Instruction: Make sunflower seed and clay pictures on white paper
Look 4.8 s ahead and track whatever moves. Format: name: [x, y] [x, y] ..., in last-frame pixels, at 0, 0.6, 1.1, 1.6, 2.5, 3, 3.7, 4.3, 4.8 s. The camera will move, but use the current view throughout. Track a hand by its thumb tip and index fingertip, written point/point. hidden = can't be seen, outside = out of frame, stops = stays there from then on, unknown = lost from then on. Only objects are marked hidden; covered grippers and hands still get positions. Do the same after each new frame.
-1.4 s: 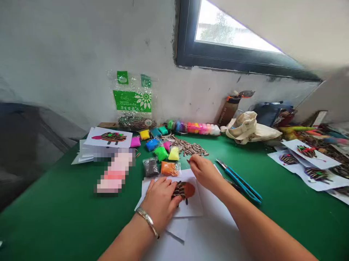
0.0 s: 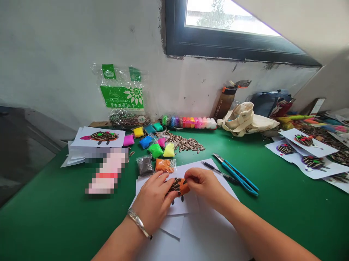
left hand: [174, 191]/[177, 181] [173, 197]/[179, 183] [174, 195]/[178, 183] [174, 196]/[178, 184] [174, 198]/[178, 181] [178, 202]/[178, 183] [174, 199]/[178, 186] stops
right hand: [192, 181]/[187, 185] [187, 180]/[182, 183] [185, 182]/[183, 186] [188, 182]/[187, 190] [191, 157]/[188, 162] [182, 149]/[180, 151] [187, 185]/[183, 189] stops

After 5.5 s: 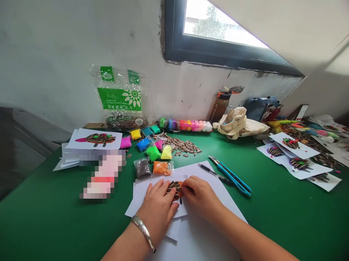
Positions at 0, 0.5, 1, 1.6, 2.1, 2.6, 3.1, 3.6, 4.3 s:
left hand: [173, 204]/[177, 190] [173, 205]/[176, 189] [173, 203]/[178, 188] [173, 205]/[179, 196] [174, 203]/[179, 196] [174, 205]/[179, 196] [171, 202]/[177, 187] [165, 196]/[167, 189] [164, 193]/[166, 191]
right hand: [186, 187]/[184, 193] [189, 157]/[185, 160] [187, 188]/[184, 195] [184, 190]/[186, 197] [185, 190]/[186, 195] [184, 192]/[182, 196] [188, 186]/[186, 192] [184, 193]/[178, 195] [186, 171]/[186, 179]

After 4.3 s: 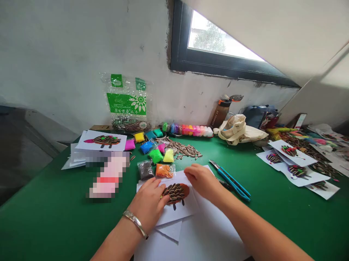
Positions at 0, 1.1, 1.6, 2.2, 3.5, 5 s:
striped sunflower seed: hidden hidden [188, 179] [178, 191] [183, 183] [183, 183]
left hand: [166, 194]/[168, 193] [165, 192]/[166, 190] [169, 188]/[172, 186] [192, 199]/[197, 214] [177, 197]/[179, 187] [177, 202]/[179, 187]
right hand: [188, 174]/[188, 182] [187, 165]/[182, 166] [187, 177]/[186, 178] [178, 188]/[180, 165] [186, 182]/[184, 184] [188, 181]/[184, 182]

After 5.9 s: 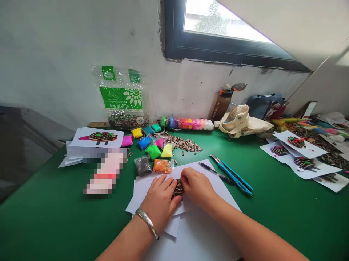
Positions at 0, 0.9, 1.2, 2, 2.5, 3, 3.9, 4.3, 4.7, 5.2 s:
striped sunflower seed: hidden hidden hidden hidden [184, 176] [173, 181] [175, 181] [185, 180] [183, 181] [181, 182]
left hand: [177, 196]/[177, 182] [177, 199]/[178, 182] [177, 197]/[179, 184] [170, 190]/[172, 182] [158, 184]/[167, 179] [153, 193]/[165, 191] [155, 196]/[166, 192] [170, 192]/[173, 184] [174, 196]/[179, 183] [175, 197]/[179, 184]
right hand: [185, 177]/[184, 182] [179, 162]/[178, 164] [176, 162]/[174, 164] [183, 160]/[179, 163] [188, 178]/[182, 179] [179, 186]/[172, 189] [181, 185]/[170, 180] [189, 182]/[185, 183] [188, 181]/[185, 186] [185, 179]/[184, 185]

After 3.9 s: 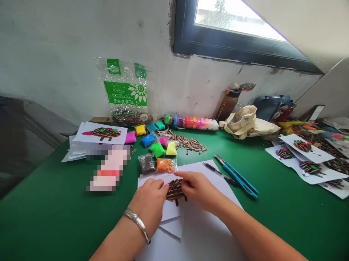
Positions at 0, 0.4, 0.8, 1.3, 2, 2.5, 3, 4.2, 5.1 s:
striped sunflower seed: [180, 181] [190, 180] [188, 180] [186, 182] [187, 183] [186, 183] hidden hidden hidden
left hand: [159, 195]/[170, 191] [175, 191]/[178, 183] [179, 196]/[184, 182] [180, 196]/[184, 183] [180, 197]/[184, 184] [180, 197]/[183, 184] [179, 200]/[184, 183] [182, 197]/[188, 187] [180, 198]/[186, 188]
right hand: [186, 185]/[175, 179] [194, 182]/[190, 183] [193, 180]/[190, 185] [190, 179]/[189, 184] [192, 182]/[193, 188] [191, 181]/[191, 187] [189, 153]/[186, 156] [193, 181]/[189, 187] [192, 184]/[189, 189]

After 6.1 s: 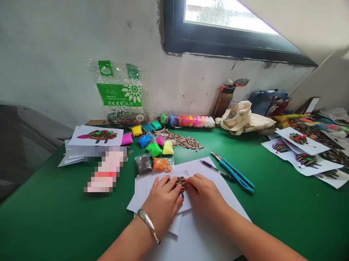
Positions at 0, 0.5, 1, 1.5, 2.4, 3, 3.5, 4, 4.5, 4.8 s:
striped sunflower seed: hidden hidden hidden [190, 168] [185, 184] [187, 186] [186, 187] [185, 187] hidden hidden
striped sunflower seed: hidden hidden hidden hidden hidden hidden hidden hidden [189, 151] [187, 179]
right hand: [189, 183]/[187, 189] [198, 167]/[194, 169] [198, 151]/[196, 154] [194, 166]/[191, 169] [189, 183]/[188, 188] [191, 185]/[191, 191] [190, 187]/[190, 194] [196, 147]/[194, 152] [195, 154]/[190, 156] [191, 176]/[190, 182]

